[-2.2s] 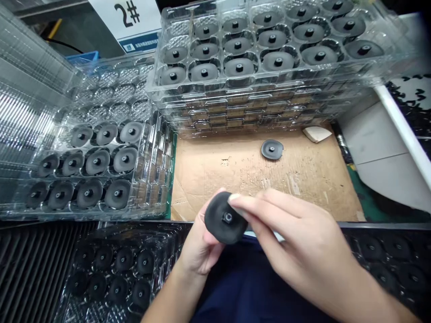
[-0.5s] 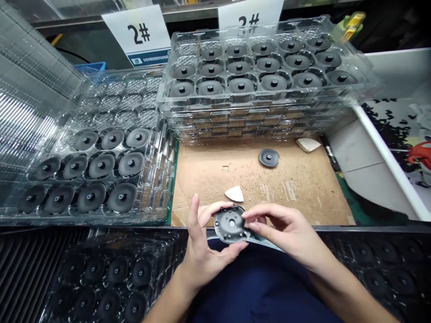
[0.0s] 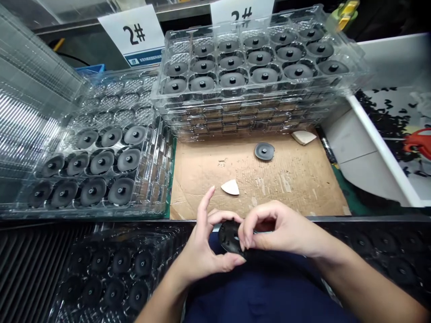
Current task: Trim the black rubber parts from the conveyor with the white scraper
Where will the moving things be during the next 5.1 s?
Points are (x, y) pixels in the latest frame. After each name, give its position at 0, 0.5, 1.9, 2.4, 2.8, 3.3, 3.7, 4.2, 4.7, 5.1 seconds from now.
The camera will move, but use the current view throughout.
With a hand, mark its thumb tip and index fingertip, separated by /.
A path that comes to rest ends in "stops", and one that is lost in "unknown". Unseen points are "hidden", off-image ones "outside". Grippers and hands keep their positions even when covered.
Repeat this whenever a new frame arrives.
black oval rubber part: (232, 238) (240, 248) hidden hidden (62, 147) stops
black oval rubber part: hidden hidden hidden hidden hidden outside (191, 194) (202, 170) (215, 185) (220, 196)
white wedge-shaped scraper: (230, 188) (230, 188) (230, 188) (230, 188) (230, 188) (230, 188) (226, 186) (234, 170) (226, 187) (215, 207)
left hand: (244, 260)/(215, 189) (255, 250)/(242, 232) unknown
right hand: (243, 249)/(245, 248) (262, 212)/(255, 213) (330, 123)/(308, 125) unknown

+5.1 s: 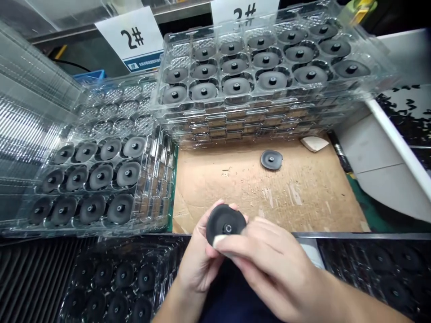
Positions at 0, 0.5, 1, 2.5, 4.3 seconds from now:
black oval rubber part: (226, 228) (229, 212) (224, 196) (249, 232) hidden
white wedge-shaped scraper: (221, 241) (256, 209) hidden (247, 199) hidden
left hand: (223, 242)/(224, 203) (221, 229)/(221, 194) (218, 204)/(216, 185) (244, 237)/(241, 206) unknown
right hand: (240, 246)/(218, 238) (257, 229)/(240, 219) (250, 213)/(240, 211) (259, 204)/(239, 203) (259, 226)/(235, 228)

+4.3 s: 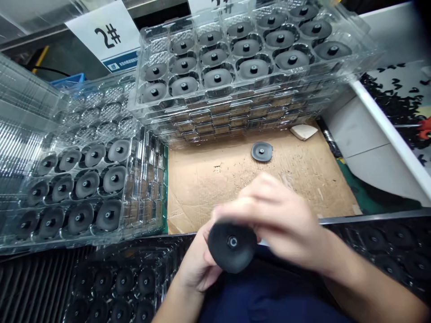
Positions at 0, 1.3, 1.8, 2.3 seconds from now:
black oval rubber part: hidden hidden (231, 237) (224, 228)
right hand: (241, 223)/(218, 227) (226, 240)/(206, 243) (231, 227)/(210, 232) (228, 206)/(213, 209)

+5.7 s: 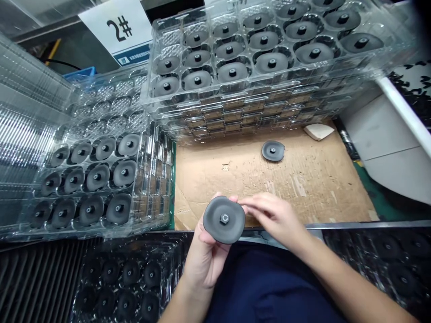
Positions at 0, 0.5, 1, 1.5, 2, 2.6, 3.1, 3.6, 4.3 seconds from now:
black oval rubber part: (224, 220) (227, 209) (238, 229) (234, 232) (224, 233) (222, 214) (224, 232) (224, 240) (224, 250)
white wedge-shaped scraper: hidden (215, 219) (262, 236) (225, 269) (247, 213) (201, 232) (243, 248) (213, 259) (230, 200)
left hand: (207, 231)/(218, 198) (224, 229)/(223, 202) (231, 240)/(232, 202) (229, 231)/(235, 211) (204, 248)/(220, 206) (220, 233)/(214, 201) (222, 246)/(219, 208) unknown
right hand: (247, 205)/(237, 205) (240, 232)/(217, 225) (271, 235)/(250, 234) (246, 259)/(221, 261) (252, 206)/(242, 205) (241, 245)/(217, 231) (243, 246)/(225, 246) (225, 249)/(214, 256) (247, 204)/(235, 205)

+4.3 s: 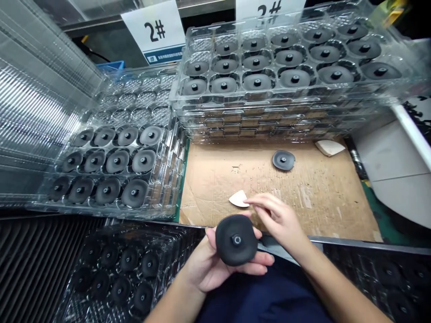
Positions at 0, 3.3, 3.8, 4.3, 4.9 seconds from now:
black oval rubber part: (236, 240) hidden hidden (303, 244) (200, 206)
white wedge-shaped scraper: (238, 199) hidden hidden hidden (230, 194)

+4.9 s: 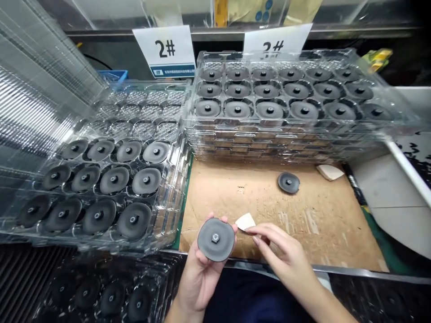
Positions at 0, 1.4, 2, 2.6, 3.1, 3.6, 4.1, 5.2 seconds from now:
black oval rubber part: (216, 239) (233, 254) (245, 255) (250, 253) (246, 259) (246, 261) (254, 265) (276, 251)
white wedge-shaped scraper: (245, 223) (262, 247) (272, 252) (277, 236) (276, 264) (280, 294) (275, 249) (289, 289)
left hand: (198, 252)/(211, 218) (220, 262)/(228, 226) (239, 273)/(233, 226) (263, 285)/(228, 235) (256, 285)/(225, 235) (255, 278)/(228, 233) (271, 284)/(238, 234) (284, 282)/(266, 246)
right hand: (256, 239)/(245, 236) (264, 256)/(244, 244) (276, 269)/(255, 254) (280, 271)/(260, 252) (279, 279)/(258, 259) (281, 291)/(261, 267) (279, 292)/(257, 268) (311, 287)/(277, 271)

